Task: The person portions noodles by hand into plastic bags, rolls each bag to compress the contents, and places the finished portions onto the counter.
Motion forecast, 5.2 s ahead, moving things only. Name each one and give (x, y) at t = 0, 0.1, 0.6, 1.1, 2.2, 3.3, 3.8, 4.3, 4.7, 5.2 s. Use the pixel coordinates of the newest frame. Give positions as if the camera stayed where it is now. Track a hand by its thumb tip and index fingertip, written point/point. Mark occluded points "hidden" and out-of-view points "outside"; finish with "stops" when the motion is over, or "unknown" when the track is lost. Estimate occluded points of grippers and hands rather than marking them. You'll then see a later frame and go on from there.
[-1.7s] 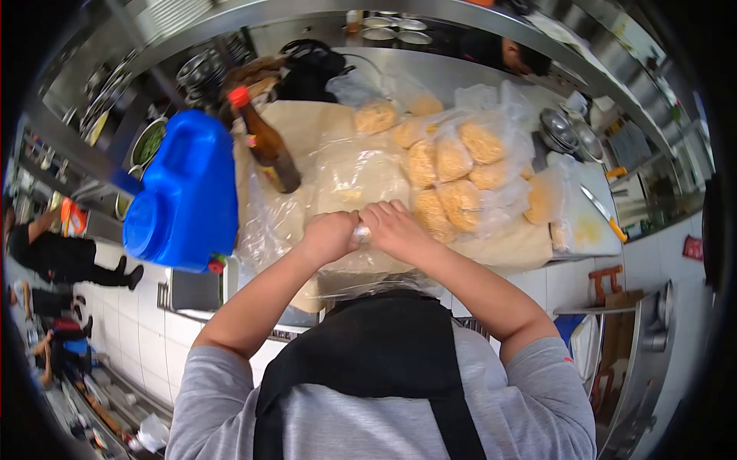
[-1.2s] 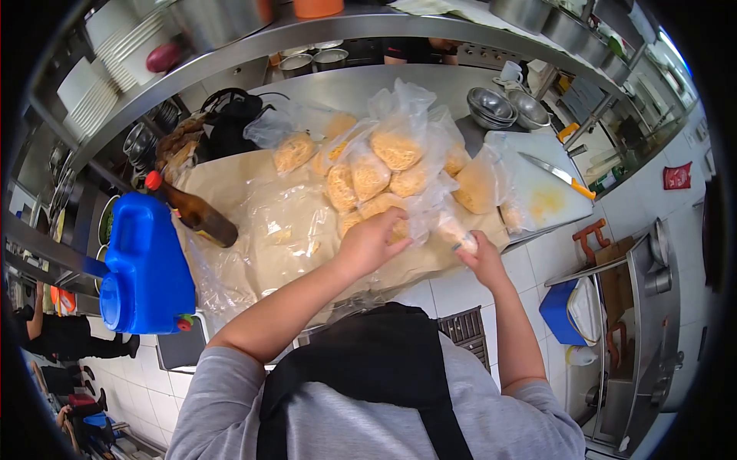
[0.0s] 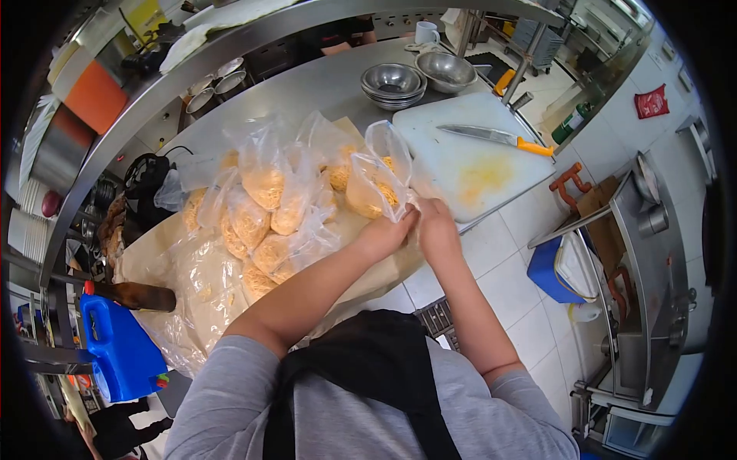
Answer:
clear bag of noodles: (411, 214) (412, 212) (413, 227) (410, 230) (398, 223) stops
clear bag of noodles: hidden hidden (424, 188) (432, 208) hidden (413, 216) stops
clear bag of noodles: (371, 193) (371, 193) (371, 193) (371, 193) (361, 189) (203, 332) (224, 314) (215, 315) (222, 317) (225, 311)
left hand: (406, 226)/(413, 213) (407, 224)/(413, 215) (400, 230)/(407, 218) (394, 233)/(399, 221) (360, 201)/(355, 187) (207, 348)/(205, 335) (201, 310)/(205, 311) (211, 328)/(201, 311) (207, 327)/(204, 321) (195, 311)/(191, 313)
right hand: (424, 215)/(428, 204) (418, 204)/(418, 187) (425, 205)/(427, 184) (434, 202)/(423, 194) (399, 185)/(388, 177) (222, 330)/(214, 329) (223, 296)/(226, 292) (217, 303)/(213, 296) (217, 309)/(222, 307) (223, 292)/(233, 292)

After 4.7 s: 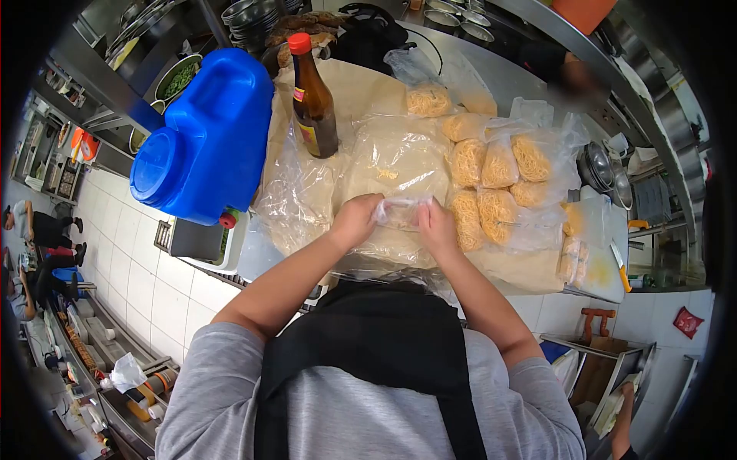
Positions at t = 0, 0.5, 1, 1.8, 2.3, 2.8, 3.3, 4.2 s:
clear bag of noodles: (402, 214) (398, 208) (407, 214) (549, 262) (583, 260) stops
clear bag of noodles: (573, 220) (573, 220) (573, 220) (573, 220) (575, 222) (574, 229) (498, 225) (386, 236)
left hand: (378, 210)/(381, 202) (380, 186)/(370, 182) (406, 225)/(410, 199) (561, 251)/(556, 236) (591, 214)/(600, 212) (635, 212)/(634, 203) (512, 190)/(505, 166) (371, 248)/(377, 239)
right hand: (416, 205)/(418, 207) (420, 192)/(423, 200) (411, 225)/(416, 202) (547, 275)/(553, 271) (572, 262)/(587, 255) (643, 241)/(648, 239) (599, 249)/(598, 203) (399, 249)/(399, 242)

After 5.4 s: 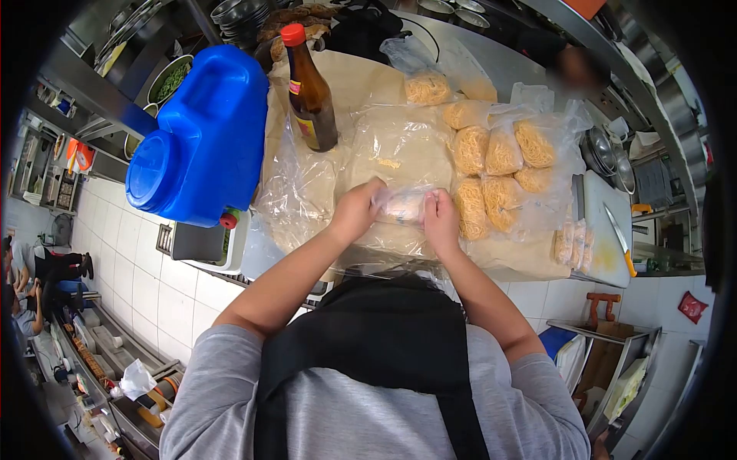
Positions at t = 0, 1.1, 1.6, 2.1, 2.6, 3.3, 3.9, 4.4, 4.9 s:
clear bag of noodles: (402, 207) (412, 225) (558, 242) (551, 235) stops
clear bag of noodles: (502, 202) (502, 202) (513, 209) (524, 215) (556, 225) (421, 194) (413, 194) (428, 200) (414, 196)
left hand: (388, 200)/(385, 193) (418, 236)/(411, 205) (572, 234)/(592, 199) (560, 221)/(564, 214) (601, 184)/(591, 175) (397, 169)/(393, 170) (396, 192)/(396, 181) (409, 177)/(404, 180) (418, 202)/(415, 183)
right hand: (423, 196)/(424, 198) (417, 244)/(427, 217) (552, 257)/(568, 246) (569, 235)/(581, 219) (598, 211)/(602, 194) (485, 196)/(491, 183) (424, 193)/(423, 180) (432, 183)/(430, 183) (425, 187)/(427, 179)

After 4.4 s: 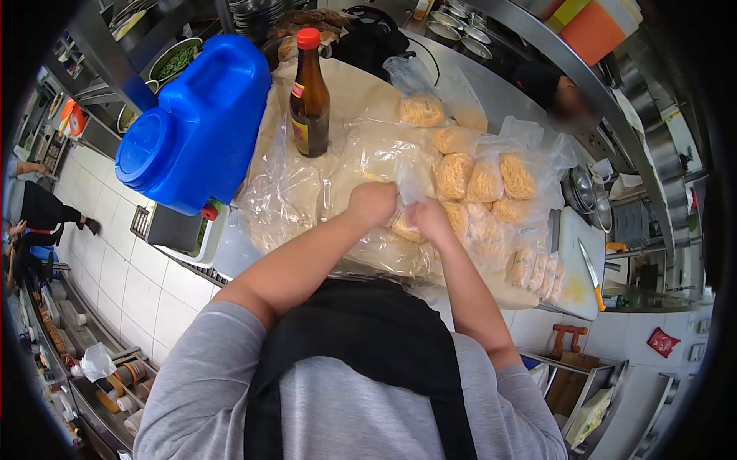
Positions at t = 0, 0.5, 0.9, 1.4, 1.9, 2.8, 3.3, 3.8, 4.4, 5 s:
clear bag of noodles: (407, 219) (394, 213) (389, 231) (394, 217) (394, 230) (520, 269) (557, 272) stops
clear bag of noodles: (511, 209) (511, 209) (511, 209) (511, 209) (511, 209) (511, 209) (511, 209) (515, 213) (524, 220) (408, 209)
left hand: (392, 194)/(387, 196) (398, 219)/(398, 200) (373, 232)/(378, 224) (384, 194)/(378, 189) (399, 237)/(403, 217) (550, 257)/(536, 252) (570, 261)/(558, 247) (578, 212)/(584, 207) (609, 155)/(595, 152) (396, 201)/(390, 184)
right hand: (413, 202)/(411, 202) (406, 206)/(409, 198) (400, 231)/(402, 227) (419, 211)/(424, 206) (401, 231)/(413, 213) (540, 291)/(564, 281) (563, 286)/(575, 277) (556, 242)/(570, 226) (625, 207)/(619, 208) (467, 236)/(474, 222)

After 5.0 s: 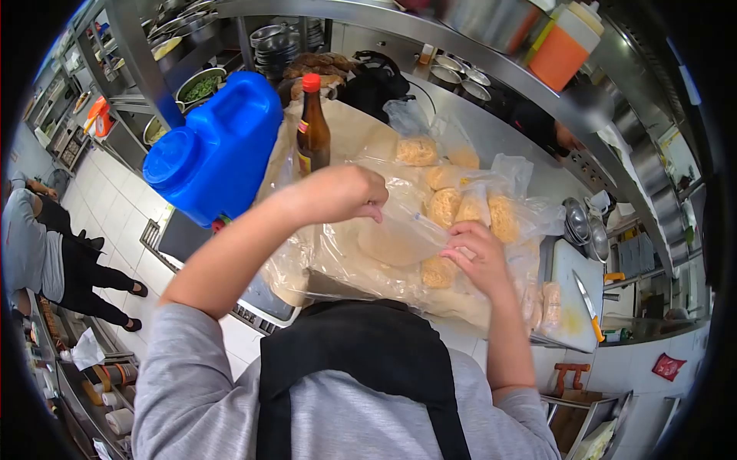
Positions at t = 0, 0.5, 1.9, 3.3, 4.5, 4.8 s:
clear bag of noodles: (394, 236) (388, 221) (386, 254) (428, 304) hidden hidden
clear bag of noodles: hidden hidden hidden (510, 276) (542, 280) (550, 278)
left hand: (376, 222)/(371, 207) (366, 220)/(372, 216) (371, 237)/(364, 232) (463, 309)/(460, 318) (528, 268)/(531, 257) (539, 271)/(545, 254)
right hand: (442, 257)/(448, 244) (394, 220)/(395, 211) (404, 237)/(404, 243) (464, 320)/(465, 306) (578, 263)/(578, 259) (579, 254)/(581, 249)

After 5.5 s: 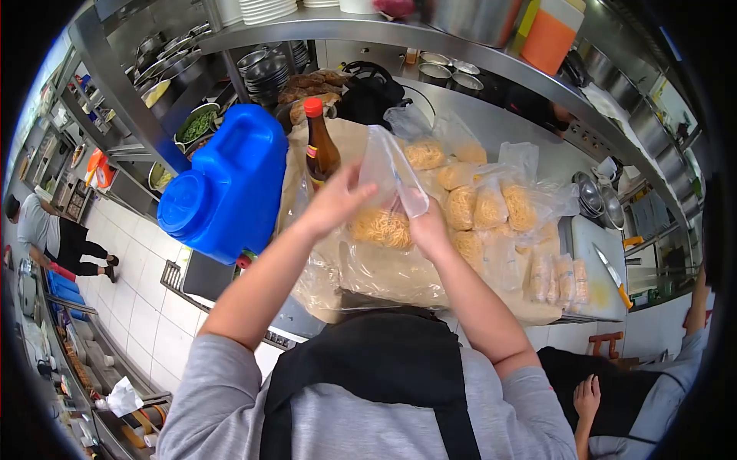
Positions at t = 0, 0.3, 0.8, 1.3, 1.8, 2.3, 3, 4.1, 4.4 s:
clear bag of noodles: (382, 221) (377, 255) (392, 248) (388, 264) (392, 254) (391, 264) (566, 271) hidden hidden
clear bag of noodles: (500, 253) (500, 253) (500, 253) (500, 253) (500, 253) (500, 253) (501, 258) (373, 242) (357, 250)
left hand: (374, 177)/(374, 155) (364, 265)/(370, 261) (379, 229)/(375, 228) (374, 266)/(379, 262) (383, 232)/(374, 227) (393, 272)/(391, 247) (505, 280)/(520, 270) (371, 204)/(366, 199) (328, 208)/(335, 196)
right hand: (398, 194)/(391, 193) (390, 263)/(386, 258) (400, 234)/(401, 232) (396, 273)/(394, 268) (403, 240)/(410, 243) (391, 264)/(398, 247) (552, 281)/(560, 262) (427, 237)/(458, 195) (358, 228)/(356, 221)

